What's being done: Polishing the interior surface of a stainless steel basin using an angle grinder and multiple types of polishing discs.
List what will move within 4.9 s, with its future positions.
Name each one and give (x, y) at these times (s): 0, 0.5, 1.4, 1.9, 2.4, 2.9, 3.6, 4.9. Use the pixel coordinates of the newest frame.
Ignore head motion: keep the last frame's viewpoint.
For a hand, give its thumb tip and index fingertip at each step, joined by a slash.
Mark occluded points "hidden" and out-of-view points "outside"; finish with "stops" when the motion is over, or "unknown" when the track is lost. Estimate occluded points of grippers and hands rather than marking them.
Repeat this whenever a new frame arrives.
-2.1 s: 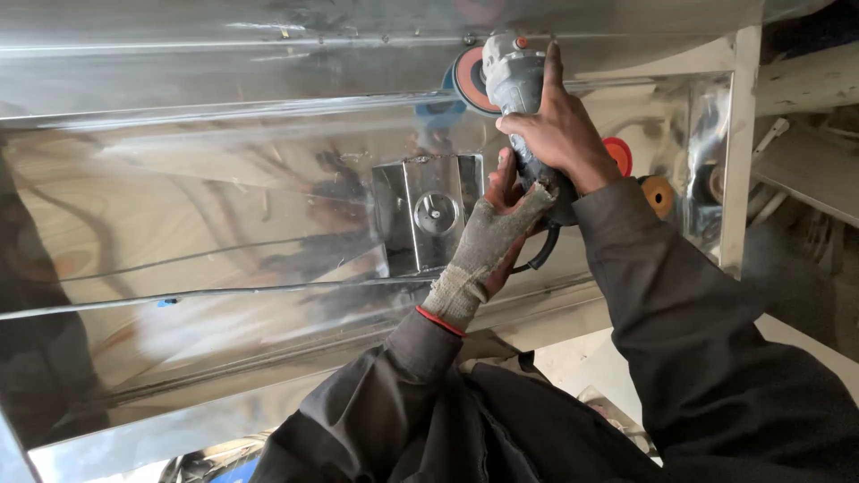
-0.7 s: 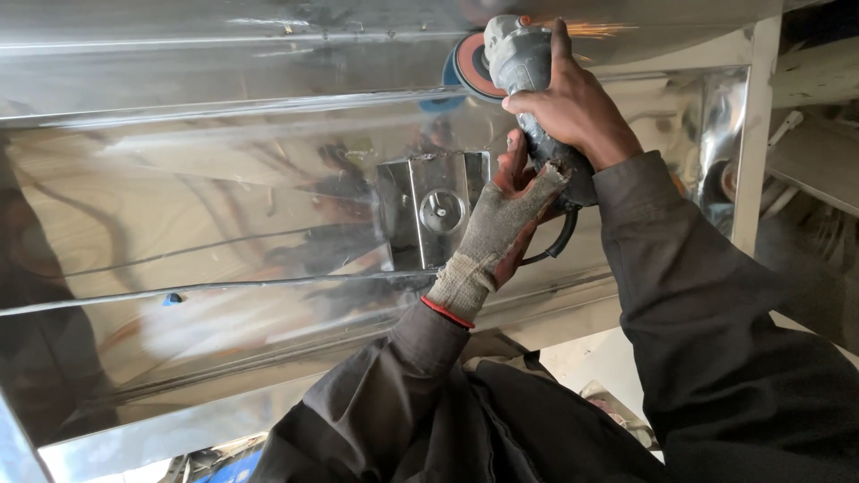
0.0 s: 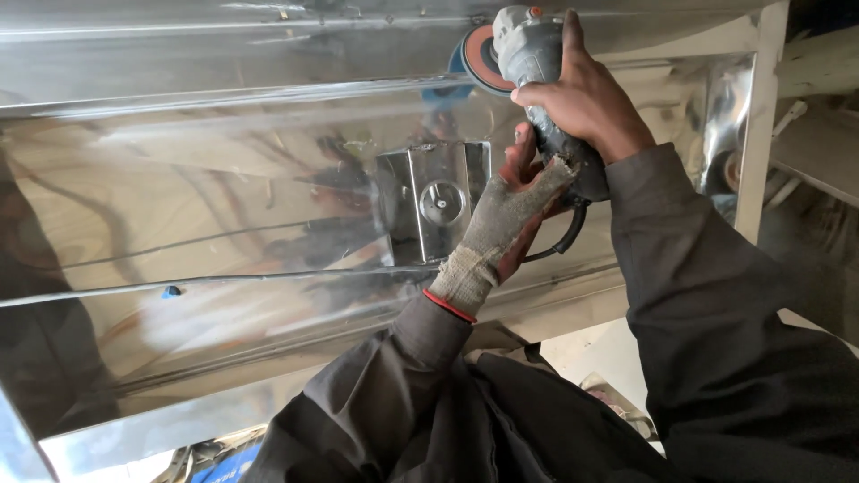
grey angle grinder: (540, 83) (533, 80) (537, 79) (534, 80) (531, 78) (529, 81) (573, 145) (552, 123)
left hand: (565, 160)/(550, 116) (561, 151)/(558, 123) (562, 156)/(546, 112) (564, 157)/(553, 121) (559, 151)/(549, 105) (551, 157)/(532, 117) (566, 242)/(532, 180) (632, 157)/(577, 104)
right hand: (519, 96)/(577, 11) (511, 95)/outside (515, 93)/outside (513, 97)/(566, 1) (513, 92)/outside (509, 97)/(565, 6) (564, 146)/(527, 154) (553, 99)/(508, 75)

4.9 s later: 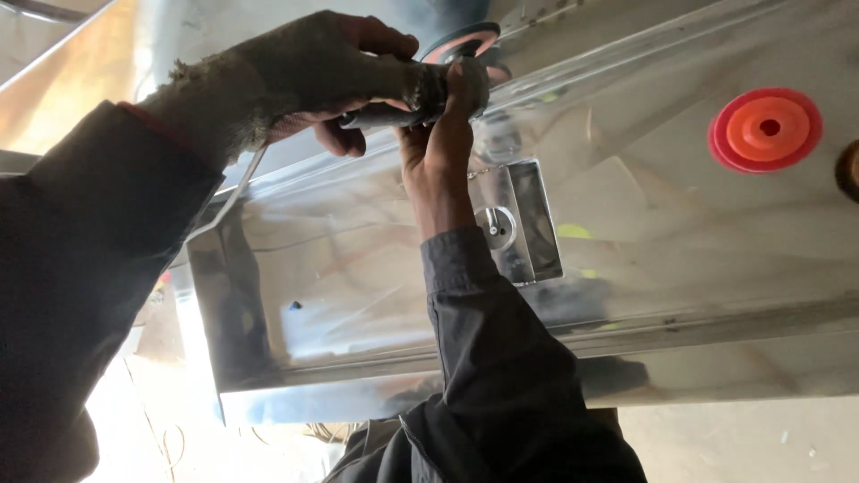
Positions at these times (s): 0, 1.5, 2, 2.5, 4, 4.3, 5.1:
grey angle grinder: (436, 90) (415, 76) (443, 66) (384, 99) (409, 87) (438, 71) (439, 125)
left hand: (427, 84)/(417, 59) (375, 67)/(387, 46) (404, 46)/(425, 29) (337, 91)/(351, 68) (357, 106)/(373, 63) (386, 93)/(409, 57) (409, 223)/(407, 177)
right hand: (459, 70)/(438, 67) (440, 58)/(427, 53) (471, 52)/(463, 44) (409, 87)/(407, 78) (438, 88)/(429, 74) (471, 73)/(449, 54) (429, 132)/(510, 97)

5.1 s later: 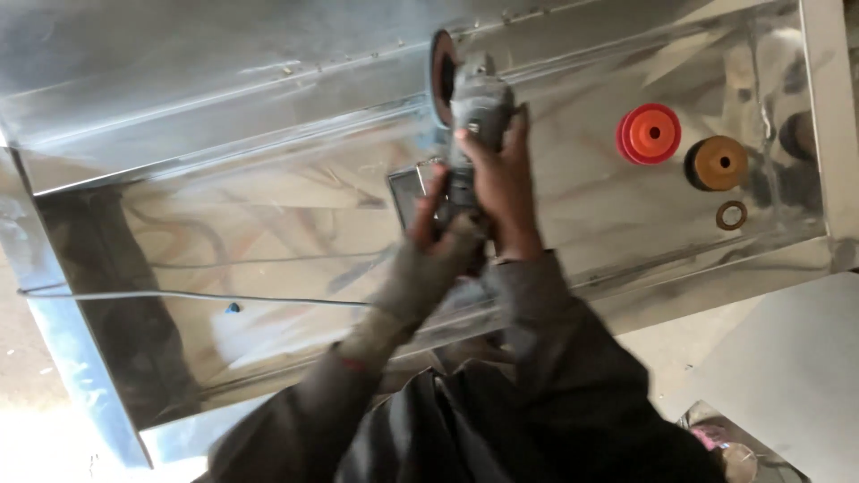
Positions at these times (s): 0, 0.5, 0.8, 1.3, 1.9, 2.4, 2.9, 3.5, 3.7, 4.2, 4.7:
grey angle grinder: (476, 127) (484, 102) (471, 84) (485, 84) (460, 92) (352, 136) (298, 156) (291, 144) stops
left hand: (467, 223)/(446, 177) (502, 180)/(477, 141) (494, 163)/(465, 119) (511, 153)/(487, 124) (505, 170)/(496, 143) (406, 219)/(372, 184) (367, 234)/(331, 201) (348, 219)/(323, 193) (348, 220)/(323, 194) (347, 219)/(321, 190) (355, 218)/(326, 188)
right hand: (461, 132)/(522, 103) (474, 117)/(496, 41) (468, 100)/(482, 21) (480, 97)/(495, 17) (452, 109)/(462, 29) (352, 162)/(344, 82) (303, 191)/(286, 120) (299, 179)/(281, 108) stops

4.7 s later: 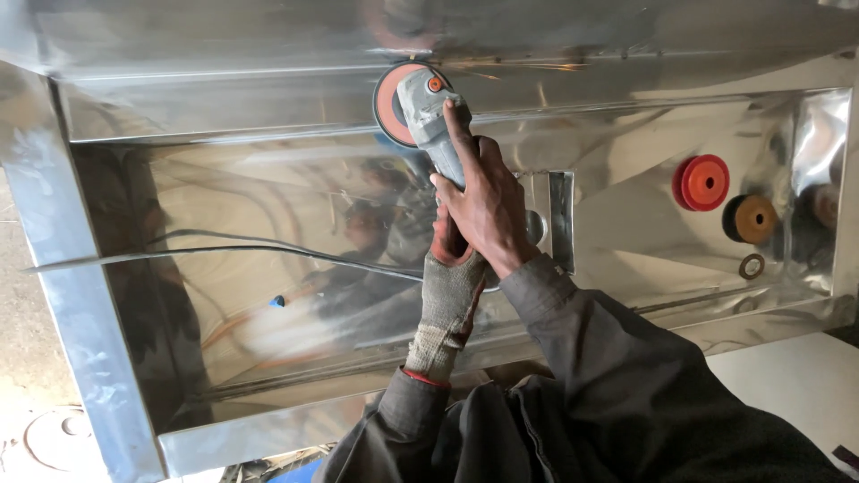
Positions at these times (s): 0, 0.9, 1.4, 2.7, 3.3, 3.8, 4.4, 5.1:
grey angle grinder: (439, 142) (437, 143) (439, 142) (443, 140) (446, 138) (526, 156) (692, 133) (715, 119)
left hand: (490, 233)/(453, 194) (492, 240)/(460, 206) (490, 242)/(448, 203) (486, 232)/(454, 195) (491, 229)/(451, 193) (559, 254)/(524, 206) (697, 212)/(659, 175) (714, 191)/(681, 156)
right hand: (435, 179)/(450, 103) (435, 181)/(447, 109) (436, 180)/(451, 107) (442, 179)/(455, 109) (442, 175)/(460, 106) (519, 192)/(548, 121) (669, 156)/(731, 101) (691, 138)/(751, 87)

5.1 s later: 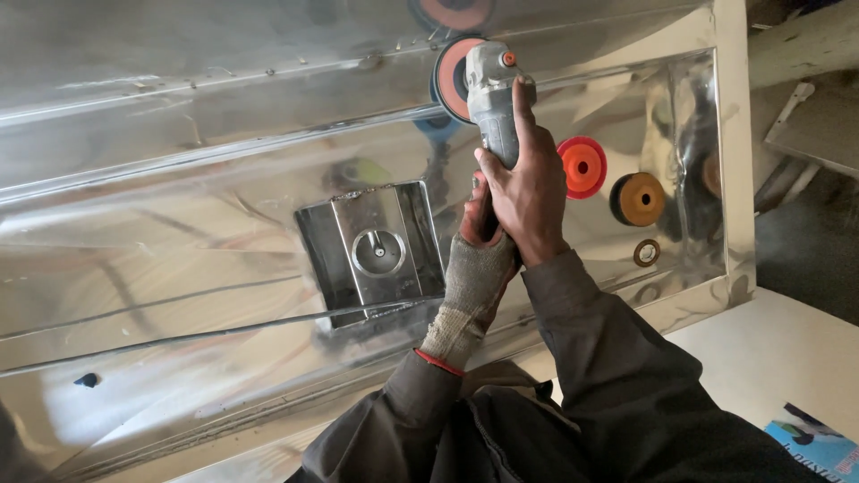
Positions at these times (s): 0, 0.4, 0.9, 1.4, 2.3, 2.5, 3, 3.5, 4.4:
grey angle grinder: (499, 126) (497, 123) (495, 124) (500, 123) (482, 123) (482, 123) (477, 126) (480, 124) (466, 128)
left hand: (508, 213)/(481, 170) (515, 213)/(483, 168) (508, 214)/(481, 169) (514, 214)/(488, 165) (503, 219)/(479, 173) (502, 220)/(477, 175) (501, 222)/(474, 175) (500, 221)/(478, 175) (496, 226)/(473, 182)
right hand: (483, 150)/(524, 85) (484, 149)/(522, 83) (482, 149)/(520, 82) (486, 148)/(523, 84) (472, 153)/(505, 85) (472, 154)/(505, 84) (468, 155)/(497, 88) (468, 154)/(501, 86) (457, 158)/(485, 87)

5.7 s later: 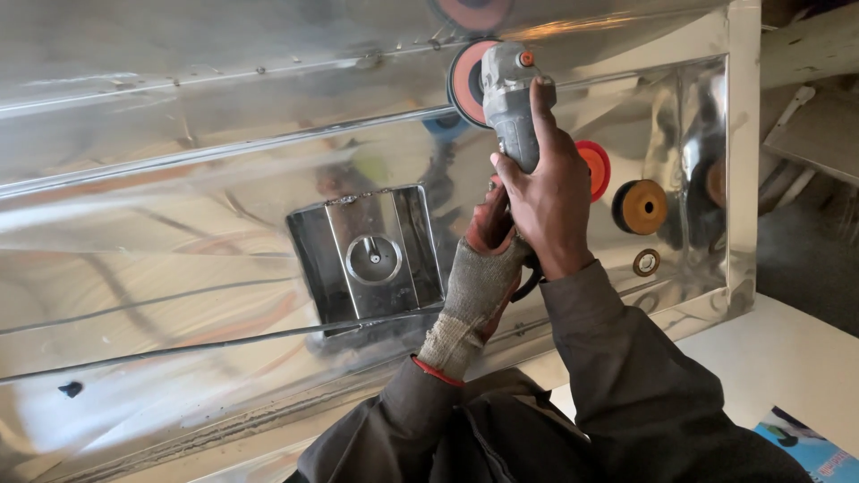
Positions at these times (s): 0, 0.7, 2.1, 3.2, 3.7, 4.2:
grey angle grinder: (513, 127) (451, 142) (437, 145) (318, 173) (314, 169) (311, 171)
left hand: (533, 222)/(535, 179) (486, 246)/(460, 205) (487, 245)/(463, 214) (378, 280)/(346, 246) stops
right hand: (498, 156)/(540, 83) (444, 179)/(472, 104) (433, 182)/(452, 102) (322, 209)/(319, 128) (321, 211)/(316, 130) (317, 209)/(312, 129)

